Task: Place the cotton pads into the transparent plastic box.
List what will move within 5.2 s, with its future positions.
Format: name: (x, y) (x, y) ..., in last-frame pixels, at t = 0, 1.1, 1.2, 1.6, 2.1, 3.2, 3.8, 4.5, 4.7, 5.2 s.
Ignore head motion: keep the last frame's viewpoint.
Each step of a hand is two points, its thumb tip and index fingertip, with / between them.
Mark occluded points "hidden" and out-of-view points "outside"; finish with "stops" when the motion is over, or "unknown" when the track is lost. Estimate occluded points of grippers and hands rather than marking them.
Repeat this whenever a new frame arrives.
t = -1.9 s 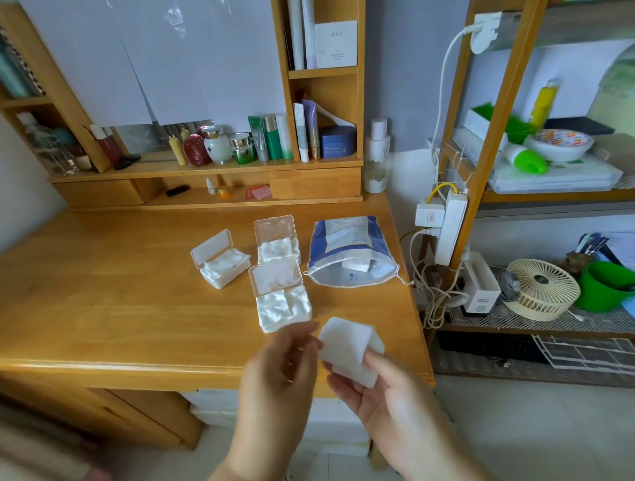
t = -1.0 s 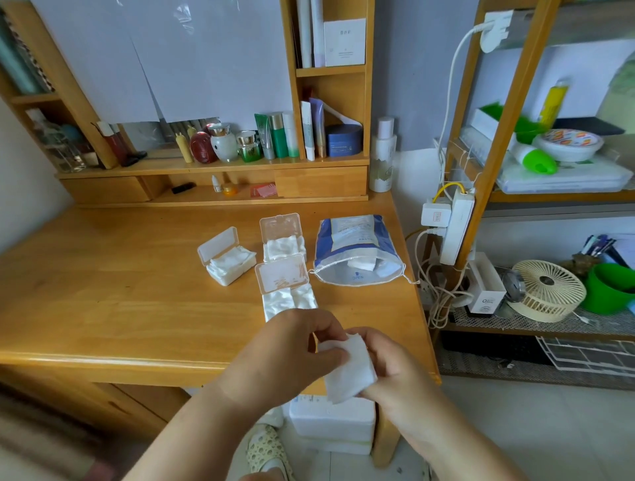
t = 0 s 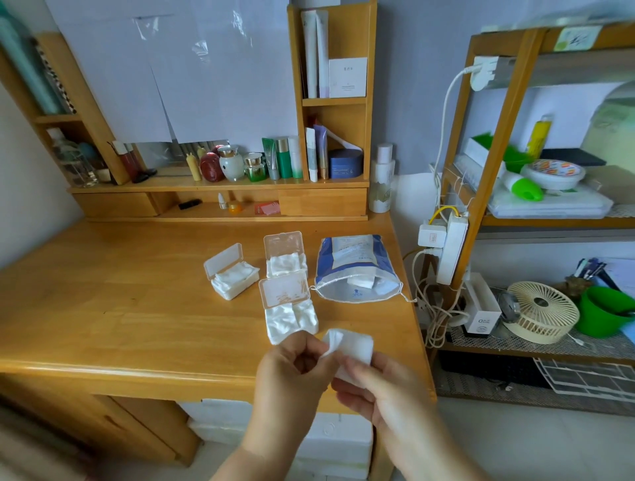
white cotton pad: (348, 354) (325, 371) (322, 368) (297, 322) (290, 318) (294, 330) (294, 330) (281, 333) stops
left hand: (335, 354)/(328, 364) (316, 353)/(325, 372) (314, 352)/(315, 376) (282, 307)/(287, 315) (279, 301)/(273, 298) (290, 313)/(289, 316) (286, 315)/(272, 313) (266, 328)/(274, 323) (264, 334)/(276, 326) (253, 342)/(272, 326)
right hand: (335, 364)/(331, 361) (332, 355)/(332, 381) (330, 348)/(328, 377) (299, 313)/(299, 305) (287, 296)/(295, 282) (303, 313)/(303, 318) (311, 317)/(300, 312) (296, 346)/(283, 329) (291, 348)/(284, 328) (289, 355)/(282, 328)

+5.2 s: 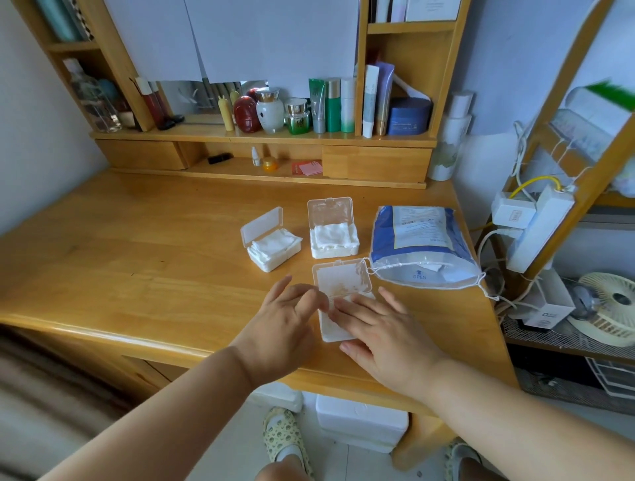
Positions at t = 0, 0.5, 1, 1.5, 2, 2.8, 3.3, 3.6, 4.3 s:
white cotton pad: (335, 322) (337, 322) (349, 316) (361, 310) (361, 314) (359, 319) (348, 316) (347, 314) (347, 323)
transparent plastic box with hinged lid: (343, 307) (343, 307) (345, 295) (349, 304) (347, 305) (345, 303) (346, 307) (346, 308) (348, 322)
left hand: (299, 327)/(323, 311) (306, 341)/(340, 324) (364, 337)/(361, 291) (365, 358)/(358, 310) (365, 360)/(360, 310) (361, 356)/(361, 311) (336, 310)/(338, 288) (334, 306)/(299, 279) (334, 305)/(344, 300)
right hand: (341, 346)/(331, 312) (338, 346)/(328, 312) (345, 345)/(328, 318) (376, 304)/(365, 295) (365, 304)/(359, 300) (367, 315)/(350, 301) (351, 306)/(360, 315) (354, 309)/(364, 288) (355, 318)/(359, 291)

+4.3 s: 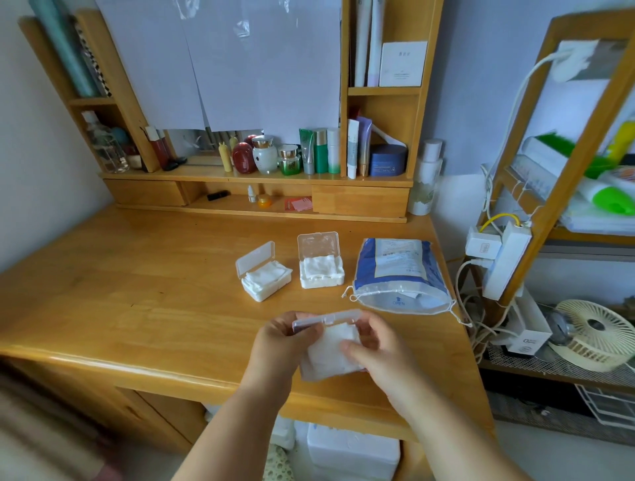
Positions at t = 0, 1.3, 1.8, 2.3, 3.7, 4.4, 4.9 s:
transparent plastic box with hinged lid: (330, 346) (395, 408) (425, 431) (422, 441) (426, 443) outside (414, 463)
left hand: (319, 332)/(327, 326) (440, 469)/(416, 367) (415, 478)/(449, 399) (389, 442)/(409, 381) outside/(427, 384) outside/(446, 430) outside/(393, 430)
right hand: (338, 344)/(341, 318) (385, 397)/(378, 359) (475, 446)/(399, 376) (472, 460)/(368, 375) (467, 470)/(392, 419) (476, 464)/(413, 416) (468, 415)/(418, 427)

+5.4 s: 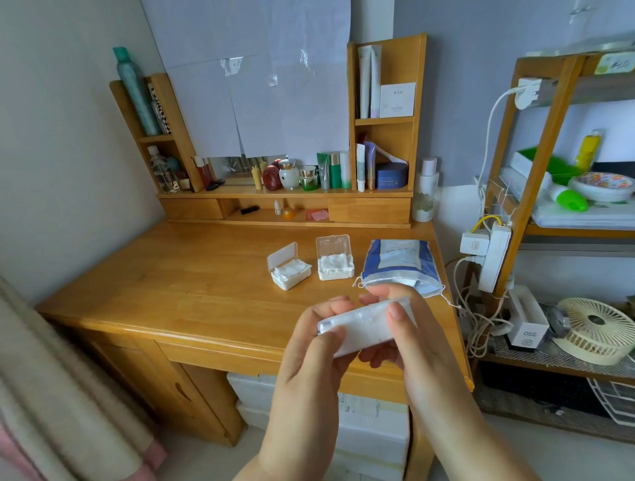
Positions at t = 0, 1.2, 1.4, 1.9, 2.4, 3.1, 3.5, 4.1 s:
left hand: (350, 330)/(365, 309) (387, 334)/(367, 311) (380, 326)/(375, 311) (350, 310)/(370, 305) (362, 322)/(372, 297) (369, 330)/(392, 290) (383, 339)/(386, 299) (387, 340)/(369, 299)
right hand: (390, 308)/(364, 293) (389, 302)/(373, 320) (392, 304)/(367, 290) (388, 309)/(374, 278) (380, 315)/(366, 280) (384, 323)/(363, 299) (396, 306)/(363, 301) (395, 294)/(363, 291)

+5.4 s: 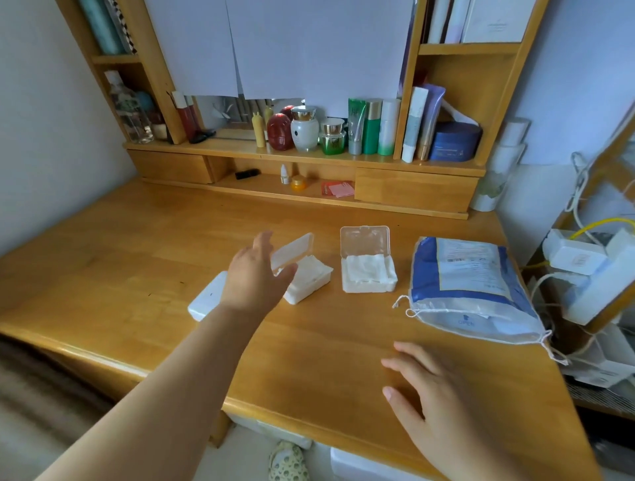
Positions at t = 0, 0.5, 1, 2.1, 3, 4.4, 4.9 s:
transparent plastic box with hinged lid: (303, 272) (342, 364) (395, 381) outside outside outside outside
left hand: (293, 262)/(270, 232) (310, 331)/(320, 333) (365, 365)/(361, 364) outside outside outside outside
right hand: (384, 393)/(381, 368) (393, 419)/(394, 369) (410, 410)/(409, 395) outside outside (570, 457)/(556, 473) (564, 459)/(553, 474)

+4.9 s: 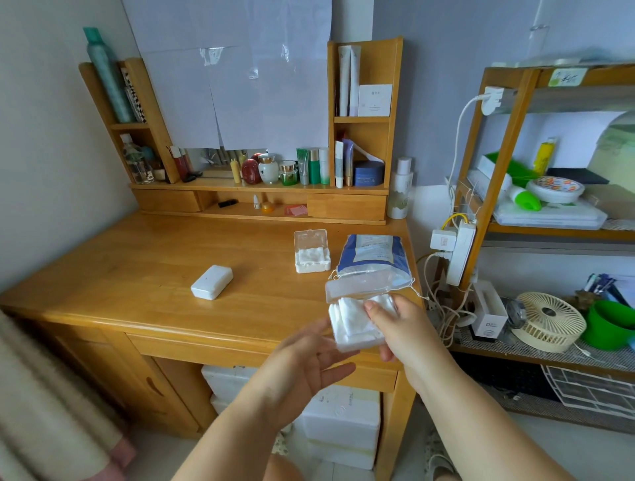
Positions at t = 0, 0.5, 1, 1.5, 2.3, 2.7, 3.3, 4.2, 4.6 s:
transparent plastic box with hinged lid: (362, 316) (353, 320) (361, 321) (365, 308) (354, 312) (312, 316) (214, 265) stops
transparent plastic box with hinged lid: (313, 256) (313, 256) (313, 256) (313, 256) (313, 256) (313, 256) (313, 256) (313, 271) (322, 308)
left hand: (335, 342)/(349, 314) (338, 325)/(342, 293) (351, 311)/(362, 302) (363, 309)/(366, 290) (365, 326)/(354, 291) (325, 327)/(322, 296) (218, 279)/(214, 260) (315, 286)/(315, 266) (331, 332)/(312, 289)
right hand: (367, 298)/(365, 307) (357, 310)/(351, 308) (362, 320)/(352, 287) (385, 317)/(357, 278) (374, 284)/(350, 280) (326, 291)/(312, 283) (302, 333)/(305, 328) (331, 310)/(331, 302) (335, 316)/(334, 300)

